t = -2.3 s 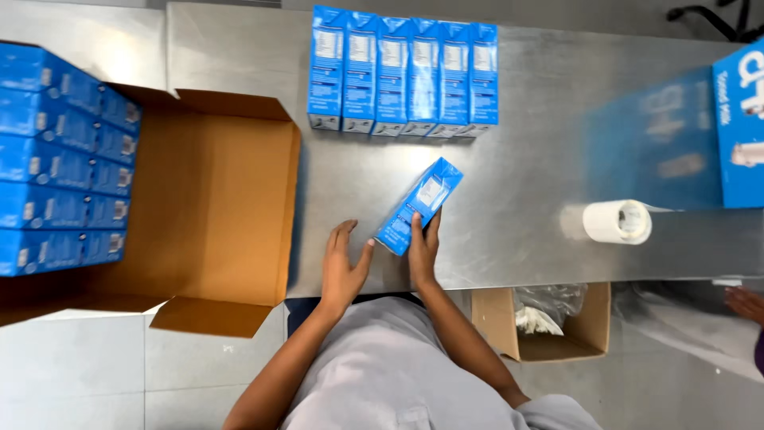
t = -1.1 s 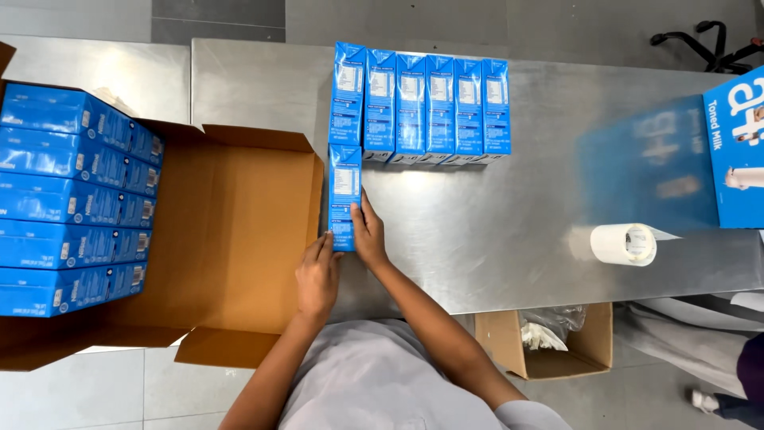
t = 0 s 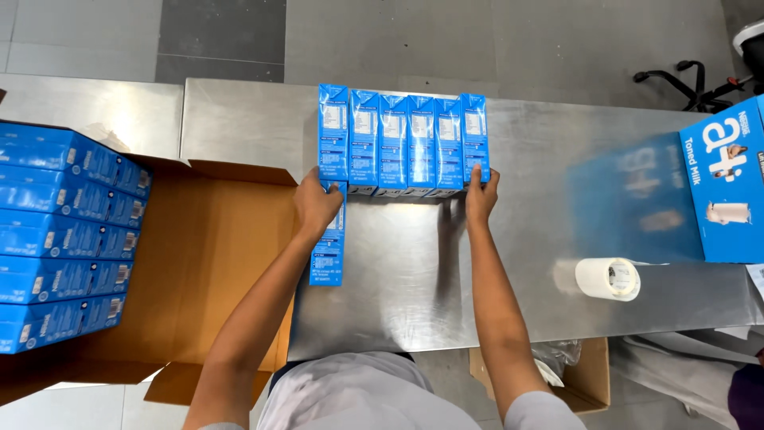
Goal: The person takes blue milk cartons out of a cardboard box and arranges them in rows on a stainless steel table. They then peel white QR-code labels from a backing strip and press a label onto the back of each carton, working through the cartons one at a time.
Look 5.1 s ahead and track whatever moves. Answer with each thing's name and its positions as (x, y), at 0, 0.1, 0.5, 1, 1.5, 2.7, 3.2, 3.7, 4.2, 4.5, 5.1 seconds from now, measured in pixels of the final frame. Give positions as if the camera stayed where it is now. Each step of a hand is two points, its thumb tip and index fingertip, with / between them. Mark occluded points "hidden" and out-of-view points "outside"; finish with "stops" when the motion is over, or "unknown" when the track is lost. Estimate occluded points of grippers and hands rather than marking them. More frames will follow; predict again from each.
blue milk carton: (328, 239) (328, 239) (334, 229) (338, 251) stops
blue milk carton: (54, 324) (54, 324) (54, 324) (54, 324) (54, 324) (422, 301) (389, 254) (371, 245) (373, 256) stops
blue milk carton: (57, 278) (57, 278) (57, 278) (57, 278) (57, 278) (57, 278) (57, 278) (57, 278) (57, 278) (57, 278) (259, 336)
left hand: (334, 185)/(328, 177) (335, 187)/(325, 174) (344, 228)/(320, 196) (253, 341)/(235, 325) outside (332, 307)/(312, 276) (329, 301)/(316, 279) (329, 301)/(316, 280) (298, 354)/(278, 327) (169, 423)/outside (214, 371)/(167, 374)
right hand: (478, 164)/(480, 168) (478, 166)/(482, 169) (483, 175)/(491, 173) (298, 286)/(311, 247) (67, 396)/(17, 366) (413, 314)/(439, 299) (389, 267)/(404, 245) (369, 255)/(382, 230) (272, 278)/(287, 238) (49, 374)/outside (300, 368)/(308, 336)

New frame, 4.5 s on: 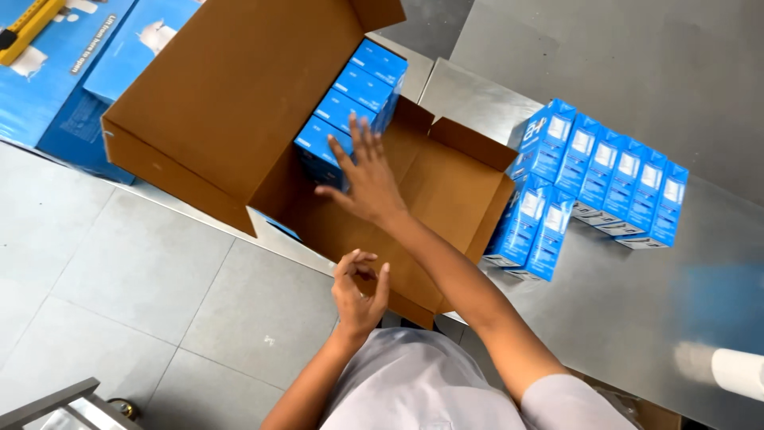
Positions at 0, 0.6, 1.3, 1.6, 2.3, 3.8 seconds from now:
blue milk carton: (325, 146) (427, 249) (570, 298) (562, 270) (557, 236) (566, 247)
blue milk carton: (346, 116) (346, 116) (346, 116) (346, 116) (346, 116) (398, 223)
left hand: (387, 267)/(358, 249) (427, 246)/(414, 226) (521, 271)/(527, 219) (506, 262)/(508, 215) (504, 259)/(504, 218) (403, 268)/(404, 249)
right hand: (318, 190)/(329, 135) (453, 289)/(472, 265) (565, 299)/(587, 302) (562, 275)/(571, 266) (554, 241)/(562, 228) (410, 264)/(437, 241)

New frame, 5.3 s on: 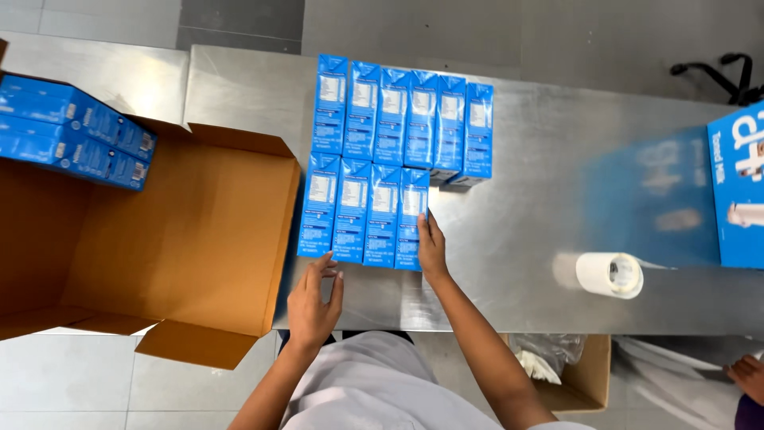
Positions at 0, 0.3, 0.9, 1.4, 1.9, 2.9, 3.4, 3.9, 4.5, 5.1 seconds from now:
blue milk carton: (413, 219) (424, 216) (433, 224) stops
blue milk carton: (69, 150) (69, 150) (69, 150) (172, 237) (423, 322) (447, 233) (449, 227) (466, 228) stops
blue milk carton: (74, 112) (74, 112) (74, 112) (74, 112) (74, 112) (74, 112) (74, 112) (74, 112) (151, 185) (372, 306)
left hand: (337, 273)/(328, 253) (306, 274)/(293, 255) (119, 367)/(87, 360) (150, 317)/(116, 304) (307, 294)/(294, 271) (369, 298)/(365, 281) (342, 298)/(338, 279) (195, 332)/(183, 321) (208, 322)/(198, 310) (340, 291)/(334, 279)
right hand: (421, 216)/(417, 204) (430, 212)/(432, 205) (80, 218)/(52, 165) (211, 278)/(203, 234) (459, 326)/(464, 305) (449, 246)/(450, 231) (453, 236)/(463, 228) (140, 204)/(134, 158) (186, 205)/(169, 176) (404, 330)/(412, 301)

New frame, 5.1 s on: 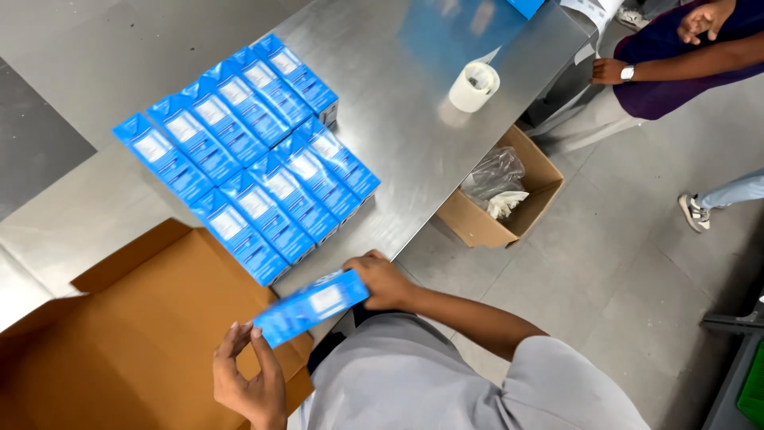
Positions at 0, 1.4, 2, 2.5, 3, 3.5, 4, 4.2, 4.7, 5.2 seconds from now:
blue milk carton: (310, 307) (357, 171) (341, 169) (349, 149) (334, 176) stops
roll of white QR-code labels: (474, 87) (474, 87) (474, 87) (474, 87) (452, 103) (420, 145) (421, 165) (420, 171) (409, 197) (415, 195)
left hand: (254, 328)/(235, 325) (295, 309)/(278, 302) (263, 325)/(247, 318) (253, 326)/(237, 319) (296, 264)/(281, 259) (395, 191)/(383, 191) (414, 152)/(396, 151) (417, 155)/(400, 153) (381, 155)/(378, 157) (347, 164)/(352, 165)
right hand: (362, 298)/(346, 271) (362, 170)/(356, 157) (356, 164)/(353, 157) (362, 145)/(362, 137) (421, 118)/(442, 96) (404, 173)/(406, 166) (409, 188)/(410, 182) (406, 195)/(413, 193) (406, 216)/(414, 207) (379, 170)/(383, 143)

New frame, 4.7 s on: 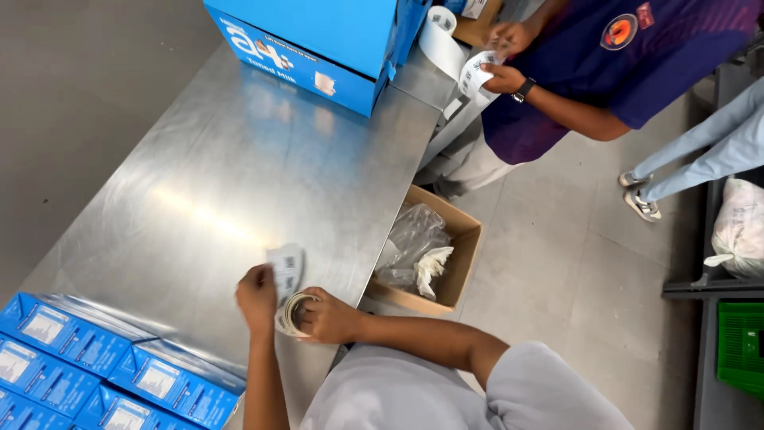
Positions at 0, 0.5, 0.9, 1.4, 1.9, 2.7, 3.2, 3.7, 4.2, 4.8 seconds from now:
roll of white QR-code labels: (298, 314) (294, 322) (292, 304) (306, 277) (310, 283) (323, 294) (302, 296) stops
white QR-code label: hidden hidden hidden hidden hidden (252, 275) (262, 214) outside outside outside
left hand: (267, 266)/(266, 266) (210, 311)/(219, 306) (244, 306)/(234, 300) (264, 281)/(257, 274) (258, 273)/(251, 266) (275, 287)/(273, 277) (220, 310)/(191, 312) (149, 424)/(162, 413) outside outside
right hand: (300, 338)/(308, 322) (245, 310)/(253, 266) (246, 282)/(246, 269) (276, 248)/(276, 234) (276, 262)/(266, 251) (281, 271)/(274, 270) (285, 202)/(283, 206) (176, 421)/(163, 412) outside outside

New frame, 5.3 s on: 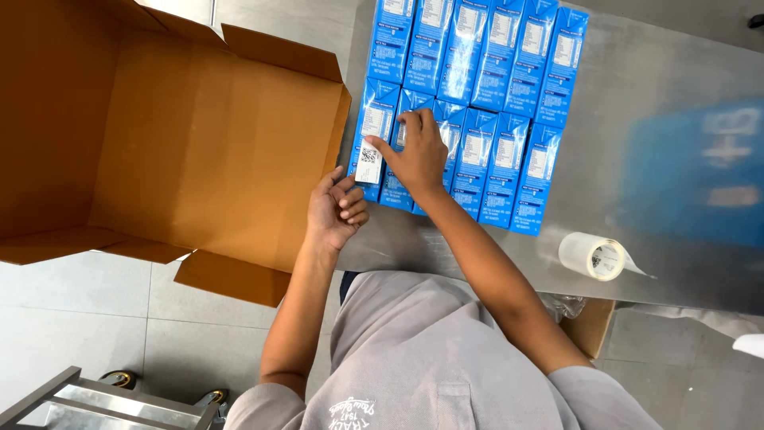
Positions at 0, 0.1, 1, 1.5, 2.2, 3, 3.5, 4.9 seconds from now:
roll of white QR-code labels: (592, 256) (592, 256) (612, 258) (594, 265) (596, 271) (606, 274) (614, 266) (614, 266)
white QR-code label: (369, 161) (369, 161) (387, 171) stops
white QR-code label: hidden hidden hidden hidden hidden (607, 237) (707, 226) (418, 174)
left hand: (338, 168)/(356, 177) (337, 167)/(351, 180) (457, 197)/(475, 199) (628, 253)/(641, 231) (602, 233)/(598, 228) (597, 234)/(598, 225) (639, 223)/(631, 201) (382, 182)/(401, 191)
right hand: (369, 138)/(400, 121) (366, 142)/(402, 121) (613, 250)/(632, 241) (644, 254)/(657, 245) (621, 240)/(626, 229) (620, 234)/(618, 229) (706, 238)/(702, 233) (430, 165)/(435, 162)

